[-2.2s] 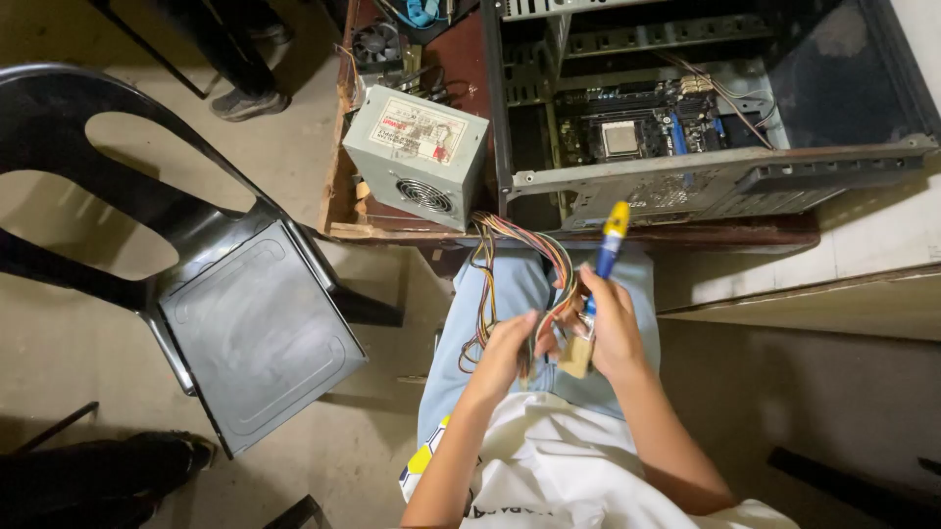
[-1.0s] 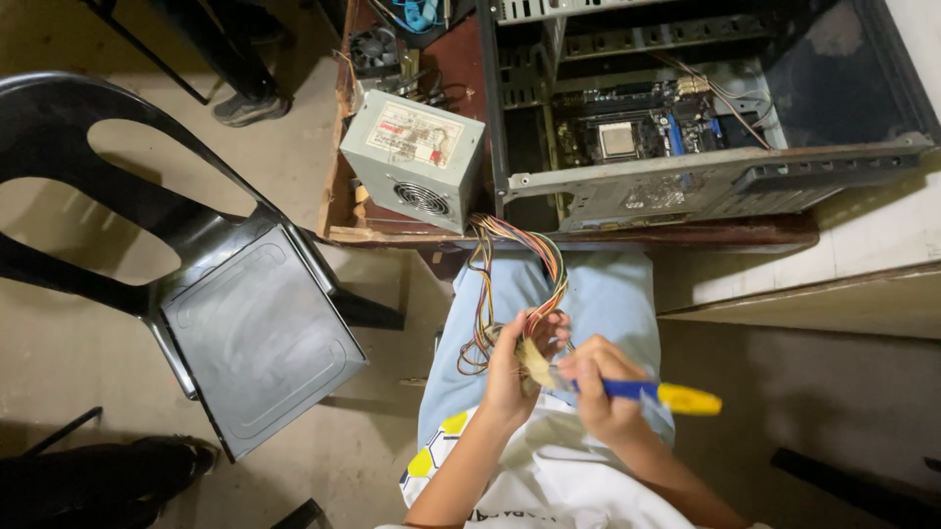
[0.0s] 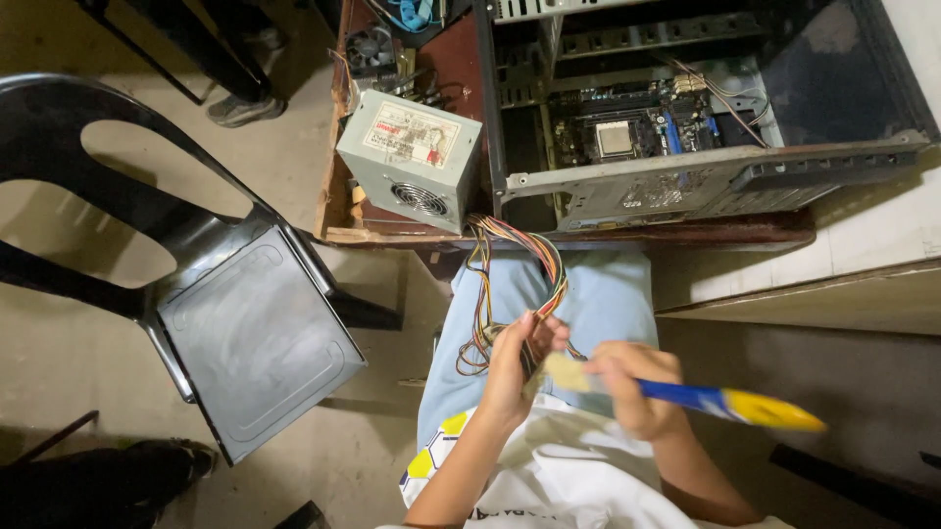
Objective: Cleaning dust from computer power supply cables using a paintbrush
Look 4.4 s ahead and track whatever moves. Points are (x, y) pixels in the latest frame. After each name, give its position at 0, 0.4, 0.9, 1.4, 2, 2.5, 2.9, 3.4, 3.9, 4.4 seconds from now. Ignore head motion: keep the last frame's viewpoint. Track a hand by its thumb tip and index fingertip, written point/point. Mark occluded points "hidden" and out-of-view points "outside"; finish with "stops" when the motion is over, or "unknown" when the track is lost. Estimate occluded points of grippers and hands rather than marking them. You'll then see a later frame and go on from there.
blue and yellow paintbrush: (669, 392) (644, 348) (611, 298) (669, 295) (603, 279) (572, 256) (641, 257) (570, 294) (565, 263) (559, 261)
multicolored power supply cable bundle: (554, 295) (557, 292) (547, 299) (540, 302) (543, 297) (533, 293) (548, 299) (540, 299) stops
left hand: (527, 316)/(554, 323) (501, 314)/(545, 333) (539, 339)/(554, 334) (535, 328)/(538, 324) (553, 332)/(540, 332) (548, 344)/(536, 328) (535, 306)/(559, 309) (554, 316)/(546, 322) stops
right hand: (607, 368)/(589, 376) (602, 312)/(583, 330) (577, 288)/(566, 315) (627, 269)/(602, 296) (572, 249)/(555, 267) (547, 253)/(546, 289) (594, 233)/(566, 264) (526, 273)/(546, 304) (539, 259)/(549, 290) (538, 259)/(543, 290)

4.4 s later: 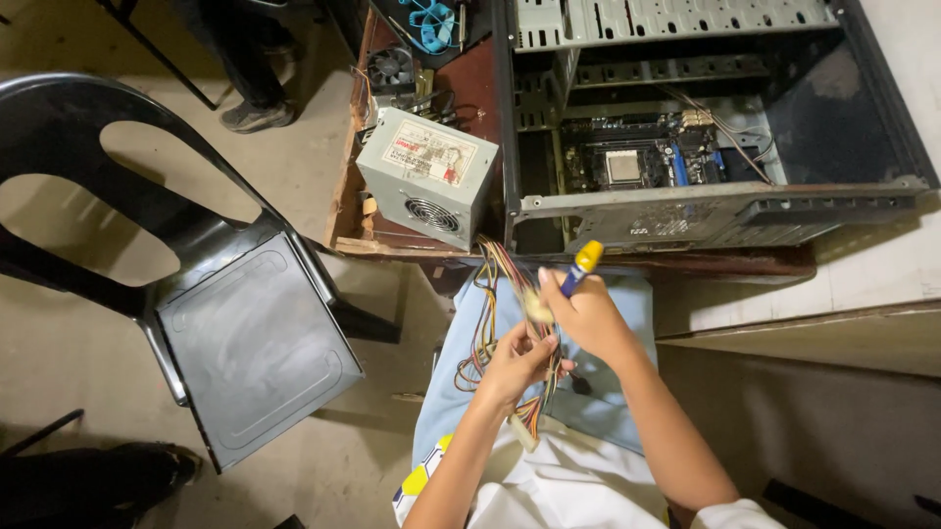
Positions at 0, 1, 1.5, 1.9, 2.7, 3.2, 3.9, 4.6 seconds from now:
blue and yellow paintbrush: (568, 284) (567, 305) (619, 310) (712, 341) (659, 355) (678, 349) (687, 340) (688, 341)
left hand: (553, 337)/(544, 345) (562, 351)/(545, 346) (569, 370)/(542, 345) (539, 359)/(540, 366) (534, 351)/(539, 366) (546, 358)/(547, 364) (543, 358)/(540, 356) (541, 344)/(546, 359)
right hand: (547, 281)/(550, 311) (543, 305)/(554, 328) (578, 300)/(568, 322) (692, 309)/(646, 313) (619, 313)/(592, 318) (623, 307)/(599, 323) (637, 307)/(607, 323) (646, 308)/(611, 324)

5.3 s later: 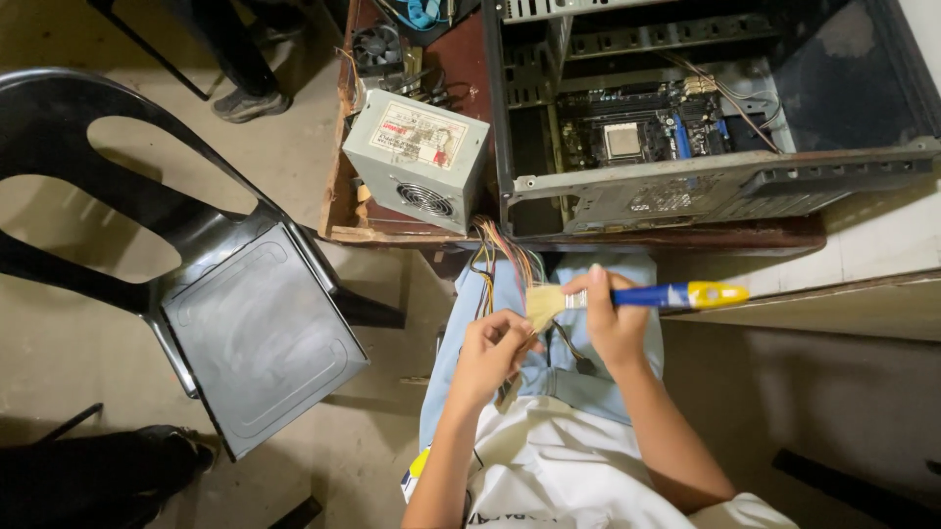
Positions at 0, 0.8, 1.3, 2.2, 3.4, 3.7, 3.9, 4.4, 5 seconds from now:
blue and yellow paintbrush: (632, 297) (697, 311) (697, 344) (583, 268) (715, 296) (718, 305) (625, 331) (657, 331) (670, 294)
multicolored power supply cable bundle: (537, 304) (541, 303) (547, 299) (551, 304) (564, 304) (556, 306) (553, 306) (536, 305) (528, 307)
left hand: (527, 322)/(533, 338) (535, 344)/(542, 321) (527, 355)/(547, 325) (543, 362)/(549, 349) (549, 331)/(583, 320) (541, 353)/(573, 315) (552, 342)/(568, 316) (589, 342)/(556, 330) (563, 352)/(549, 324)
right hand: (597, 270)/(566, 295) (658, 283)/(614, 316) (648, 304)/(607, 322) (538, 261)/(548, 274) (670, 270)/(638, 300) (660, 288)/(639, 320) (617, 325)/(599, 322) (629, 313)/(607, 300) (658, 274)/(632, 299)

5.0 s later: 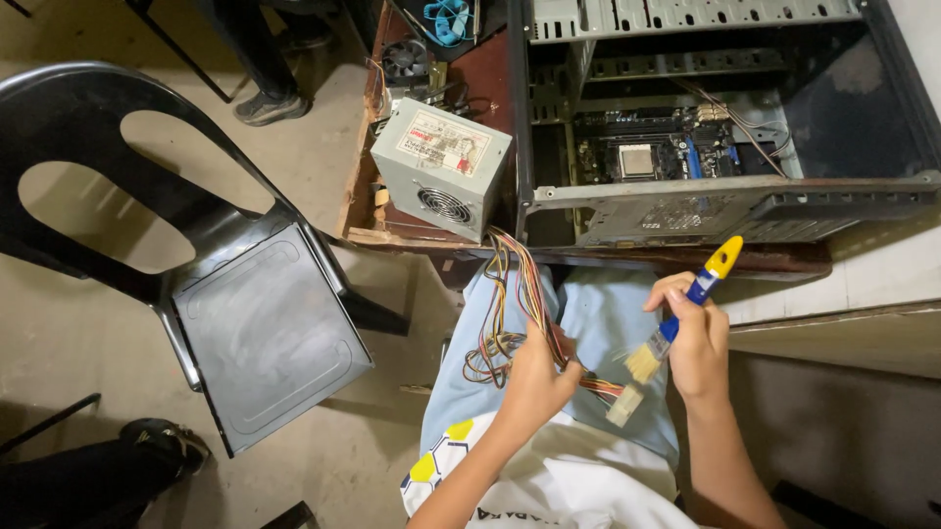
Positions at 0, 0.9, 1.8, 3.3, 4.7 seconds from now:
blue and yellow paintbrush: (682, 309) (620, 283) (592, 288) (591, 304) (557, 317)
left hand: (572, 363)/(560, 334) (571, 349)/(563, 332) (582, 348)/(556, 334) (591, 351)/(567, 342) (586, 356)/(577, 351)
right hand: (671, 289)/(644, 312) (613, 254)/(605, 291) (574, 262)/(575, 309) (572, 287)/(574, 325) (517, 333)/(530, 320)

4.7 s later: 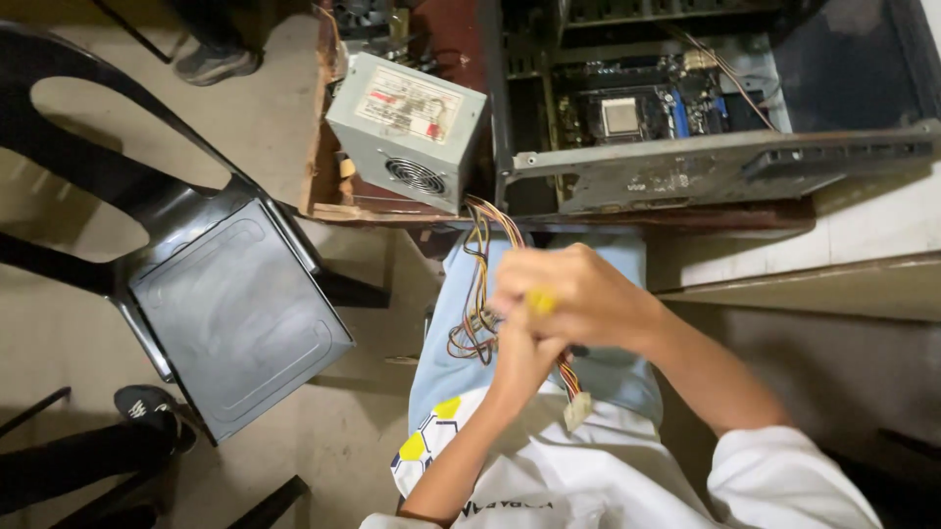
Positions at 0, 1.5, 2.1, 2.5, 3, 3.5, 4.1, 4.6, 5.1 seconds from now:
blue and yellow paintbrush: (538, 303) (594, 254) (596, 253) (598, 262) (577, 273) (615, 280) (610, 273) (529, 261) (488, 260)
left hand: (573, 330)/(563, 326) (575, 321)/(557, 311) (575, 322)/(552, 322) (574, 323)/(559, 311) (586, 332)/(562, 311) (595, 337)/(557, 314) (593, 338)/(549, 319) (555, 316)/(541, 314) (552, 308)/(540, 324)
right hand: (496, 323)/(510, 306) (569, 229)/(559, 264) (572, 227)/(569, 276) (576, 229)/(563, 273) (552, 250)/(555, 292) (591, 254)/(580, 304) (591, 252)/(586, 296) (504, 268)/(508, 250) (480, 265)/(470, 261)

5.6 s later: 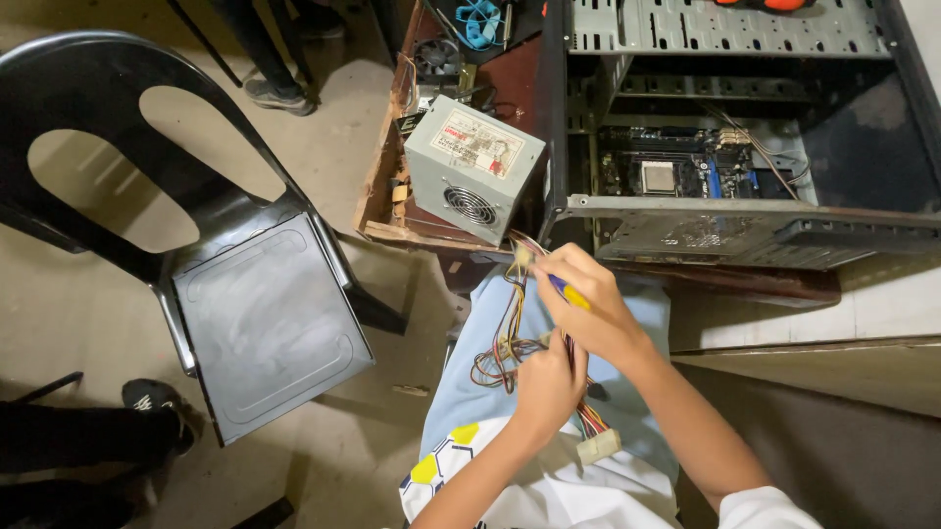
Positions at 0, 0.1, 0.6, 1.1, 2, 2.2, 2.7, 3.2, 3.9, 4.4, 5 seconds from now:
blue and yellow paintbrush: (553, 279) (547, 276) (563, 278) (543, 279) (545, 277) (565, 270) (665, 312) (699, 357) (637, 311) (666, 391) (723, 444)
multicolored power supply cable bundle: (563, 334) (563, 333) (561, 325) (561, 333) (562, 334) (561, 323) (554, 314) (557, 325) (572, 329) stops
left hand: (581, 343)/(565, 341) (580, 344)/(562, 336) (584, 341)/(562, 333) (582, 344)/(560, 336) (580, 346)/(562, 342) (582, 343)/(561, 340) (567, 329)/(588, 331) (548, 323)/(576, 332) (622, 355)/(579, 321) (577, 339)/(591, 316) (578, 340)/(595, 318)
right hand: (539, 277)/(531, 274) (534, 274)/(527, 271) (548, 275)/(538, 276) (533, 283)/(525, 281) (533, 277)/(526, 282) (546, 267)/(541, 272) (680, 298)/(635, 298) (646, 332)/(654, 330) (600, 305)/(595, 311) (632, 396)/(627, 406) (660, 410)/(658, 403)

